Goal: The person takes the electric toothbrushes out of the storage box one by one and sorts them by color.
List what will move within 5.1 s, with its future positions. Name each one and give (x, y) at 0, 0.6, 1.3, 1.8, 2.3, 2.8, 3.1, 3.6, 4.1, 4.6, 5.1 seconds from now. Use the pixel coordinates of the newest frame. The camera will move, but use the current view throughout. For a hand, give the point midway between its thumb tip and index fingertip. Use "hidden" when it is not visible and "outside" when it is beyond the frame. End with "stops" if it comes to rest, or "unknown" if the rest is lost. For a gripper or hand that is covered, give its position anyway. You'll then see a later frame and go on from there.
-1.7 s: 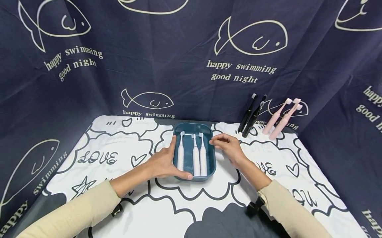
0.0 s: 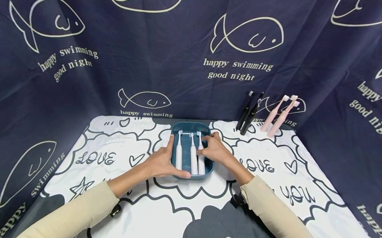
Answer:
white electric toothbrush: (201, 155) (201, 154) (202, 150) (204, 145) (207, 141) (208, 138) (209, 136) (212, 132) (222, 126) (235, 126) (248, 128)
right hand: (203, 146) (202, 148) (203, 142) (207, 137) (210, 133) (212, 132) (214, 133) (219, 129) (229, 123) (243, 123) (256, 125)

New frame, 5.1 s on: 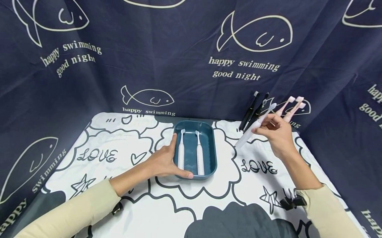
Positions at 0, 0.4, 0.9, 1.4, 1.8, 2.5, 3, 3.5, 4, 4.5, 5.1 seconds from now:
white electric toothbrush: (253, 129) (261, 131) stops
right hand: (261, 126) (269, 129) (270, 130) (270, 130) (270, 131) (270, 132) (271, 138) (265, 147) (258, 151) (248, 150) (237, 144)

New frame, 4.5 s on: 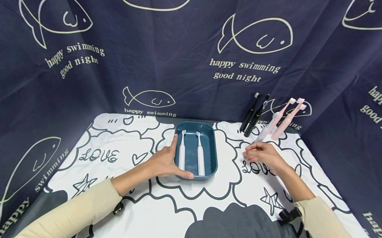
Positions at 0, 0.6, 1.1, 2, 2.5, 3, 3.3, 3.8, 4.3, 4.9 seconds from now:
white electric toothbrush: (201, 155) (201, 155) (201, 155) (201, 155) (201, 155) (200, 155) (198, 156) (195, 156) (193, 156) (192, 156)
right hand: (249, 151) (238, 145) (226, 141) (208, 136) (200, 136) (198, 139) (196, 141) (195, 151) (192, 148) (196, 155)

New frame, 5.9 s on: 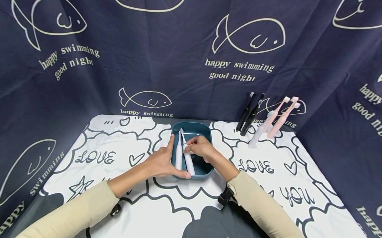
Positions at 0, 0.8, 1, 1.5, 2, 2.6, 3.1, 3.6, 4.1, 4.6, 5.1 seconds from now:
white electric toothbrush: (187, 153) (188, 147) (190, 144) (195, 139) (204, 134) (213, 131) (221, 130) (230, 131) (239, 131) (249, 128) (264, 127)
right hand: (188, 149) (190, 138) (192, 135) (199, 132) (209, 127) (218, 125) (228, 124) (237, 125) (246, 126) (258, 126) (272, 125)

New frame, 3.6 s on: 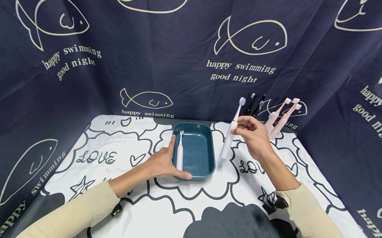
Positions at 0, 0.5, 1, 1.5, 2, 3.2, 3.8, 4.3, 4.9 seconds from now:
white electric toothbrush: (232, 132) (240, 132) (251, 130) (266, 128) (277, 129) (276, 133) stops
right hand: (238, 126) (248, 127) (259, 127) (274, 127) (286, 127) (284, 129) (280, 130) stops

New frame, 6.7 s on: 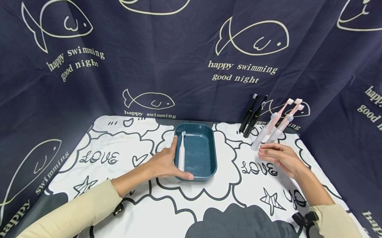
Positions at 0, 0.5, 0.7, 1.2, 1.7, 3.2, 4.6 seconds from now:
right hand: (267, 150) (256, 148) (252, 146) (244, 144) (235, 142) (202, 140) (187, 148)

